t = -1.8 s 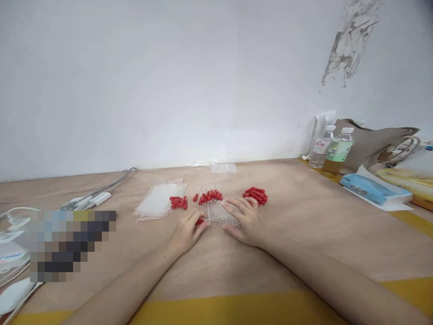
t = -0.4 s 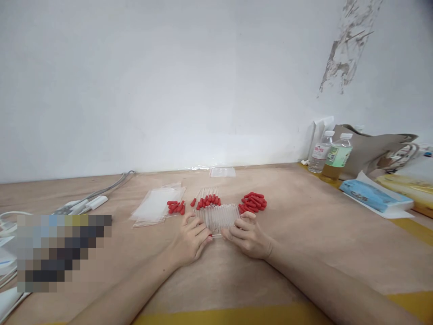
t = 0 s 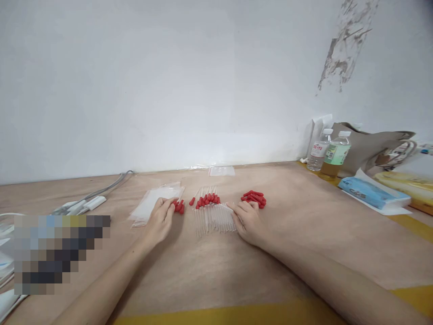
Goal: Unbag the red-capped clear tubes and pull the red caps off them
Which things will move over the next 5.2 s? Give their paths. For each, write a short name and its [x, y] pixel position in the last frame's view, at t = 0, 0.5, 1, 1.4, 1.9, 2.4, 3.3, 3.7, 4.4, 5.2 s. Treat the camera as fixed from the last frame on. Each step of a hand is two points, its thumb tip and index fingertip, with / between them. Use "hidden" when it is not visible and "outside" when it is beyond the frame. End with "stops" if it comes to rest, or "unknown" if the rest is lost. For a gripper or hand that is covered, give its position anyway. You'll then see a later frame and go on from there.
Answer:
clear tube: [231, 209] [199, 218] hidden hidden hidden hidden hidden hidden hidden hidden
red cap: [192, 201] [192, 201] [192, 201] [197, 212] [204, 227] [210, 230] [209, 239] [185, 215] [172, 198] hidden
clear tube: [198, 192] [198, 192] [198, 192] [194, 191] [220, 227] [220, 231] [220, 239] [239, 215] [196, 220] hidden
left hand: [173, 204]/[179, 201] [177, 198]/[175, 196] [192, 198]/[187, 200] [190, 193]/[186, 196] [200, 231]/[198, 234] [211, 234]/[214, 225] [211, 239]/[208, 241] [186, 218]/[189, 221] [177, 198]/[176, 198] [196, 202]/[194, 203]
right hand: [234, 213]/[226, 206] [202, 219]/[200, 219] [190, 219]/[200, 212] [234, 207]/[235, 205] [225, 232]/[219, 214] [221, 230]/[220, 230] [227, 237]/[223, 238] [242, 217]/[237, 213] [199, 216]/[197, 216] [177, 239]/[191, 223]

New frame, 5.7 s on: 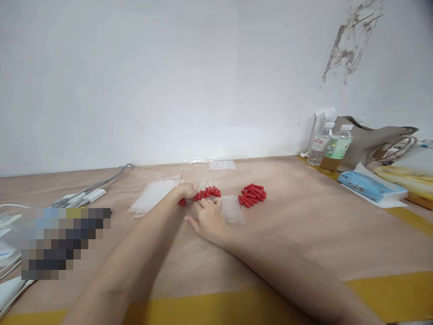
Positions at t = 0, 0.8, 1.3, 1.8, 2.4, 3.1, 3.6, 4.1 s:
red cap: [197, 197] [205, 200] [214, 220] [213, 231] [182, 203] [160, 184] [162, 183] hidden
clear tube: hidden [220, 199] [224, 220] [223, 231] [239, 206] [208, 210] hidden hidden
left hand: [196, 198]/[193, 198] [204, 201]/[203, 201] [214, 221]/[216, 218] [212, 228]/[213, 231] [192, 214]/[196, 218] [169, 185]/[166, 180] [169, 181]/[169, 183] [200, 193]/[194, 195]
right hand: [186, 218]/[196, 210] [232, 211]/[234, 192] [223, 222]/[220, 219] [225, 232]/[226, 231] [238, 209]/[234, 208] [210, 207]/[206, 206] [190, 220]/[201, 214] [232, 209]/[234, 209]

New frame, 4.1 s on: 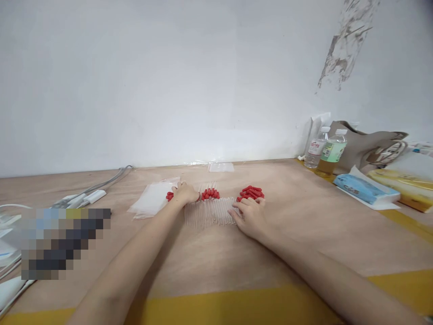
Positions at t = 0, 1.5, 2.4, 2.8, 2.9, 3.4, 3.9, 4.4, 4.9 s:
red cap: hidden [215, 235] [170, 194] [174, 190] [174, 191] hidden hidden hidden hidden
clear tube: [201, 188] [224, 236] [228, 201] [206, 212] [205, 214] hidden hidden hidden hidden
red cap: hidden hidden hidden hidden hidden hidden hidden [201, 215] [213, 222]
clear tube: hidden hidden hidden hidden hidden hidden hidden [217, 214] [223, 221]
left hand: [200, 194]/[194, 197] [215, 233]/[211, 235] [169, 195]/[175, 191] [176, 191]/[176, 188] [178, 192]/[176, 193] [203, 192]/[199, 194] [203, 187]/[201, 192] [195, 218]/[196, 220] [213, 227]/[217, 217]
right hand: [231, 209]/[233, 210] [225, 234]/[226, 234] [231, 205]/[223, 200] [210, 210]/[208, 211] [207, 213]/[207, 214] [209, 208]/[215, 208] [235, 211]/[235, 213] [229, 220]/[227, 200] [225, 222]/[219, 219]

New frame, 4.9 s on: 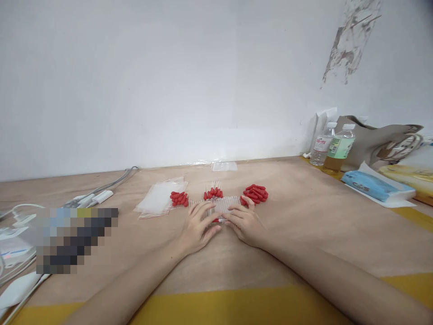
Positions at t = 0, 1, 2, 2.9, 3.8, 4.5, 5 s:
red cap: [216, 220] hidden [172, 187] hidden hidden hidden hidden
clear tube: [226, 219] [232, 228] [210, 210] hidden hidden hidden hidden
red cap: hidden hidden hidden hidden [213, 221] [212, 229] [171, 187]
clear tube: hidden hidden hidden hidden [224, 221] [223, 227] [231, 200]
left hand: [216, 225]/[220, 216] [204, 230]/[208, 234] [179, 183]/[178, 185] [205, 189]/[202, 191] [215, 224]/[218, 219] [211, 228]/[209, 231] [171, 190]/[175, 186]
right hand: [227, 221]/[222, 217] [239, 227]/[234, 225] [196, 223]/[208, 216] [235, 212]/[236, 217] [225, 223]/[219, 219] [233, 225]/[222, 225] [233, 204]/[225, 197]

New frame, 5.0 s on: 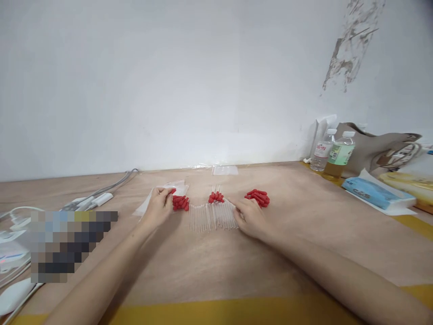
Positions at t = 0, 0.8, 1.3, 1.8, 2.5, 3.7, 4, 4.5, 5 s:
clear tube: [233, 205] [211, 214] hidden hidden hidden hidden hidden hidden hidden
red cap: hidden hidden hidden hidden [218, 226] [218, 238] [190, 209] [163, 188] [166, 191]
clear tube: hidden hidden hidden hidden [232, 225] [229, 237] [233, 216] [219, 207] hidden
left hand: [172, 194]/[176, 190] [180, 190]/[177, 196] [195, 192]/[193, 193] [209, 187]/[205, 195] [213, 227]/[214, 224] [215, 238]/[218, 243] [189, 215]/[194, 214] [165, 189]/[162, 185] [164, 186]/[168, 191]
right hand: [234, 209]/[227, 201] [201, 222]/[209, 217] [223, 210]/[225, 212] [240, 213]/[239, 216] [232, 226]/[227, 221] [236, 238]/[225, 235] [241, 220]/[234, 216] [219, 208]/[215, 209] [202, 220]/[211, 220]

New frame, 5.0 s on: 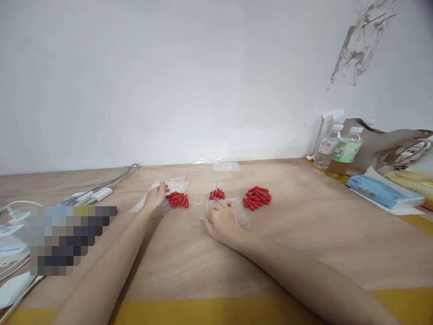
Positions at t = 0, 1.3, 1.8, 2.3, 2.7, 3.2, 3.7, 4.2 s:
red cap: hidden [212, 215] [221, 222] [222, 227] [190, 208] [160, 191] [168, 191] hidden
clear tube: hidden [229, 213] [231, 222] [231, 227] [248, 216] [235, 199] [229, 212] hidden
left hand: [164, 182]/[168, 187] [205, 218]/[208, 212] [221, 227]/[225, 216] [222, 229]/[224, 228] [202, 225]/[207, 227] [165, 192]/[165, 184] [168, 184]/[170, 189] [215, 189]/[210, 190]
right hand: [203, 217]/[211, 217] [235, 218]/[232, 199] [229, 224]/[223, 217] [232, 231]/[222, 226] [248, 221]/[238, 215] [241, 204]/[237, 202] [231, 210]/[231, 211] [235, 205]/[235, 205]

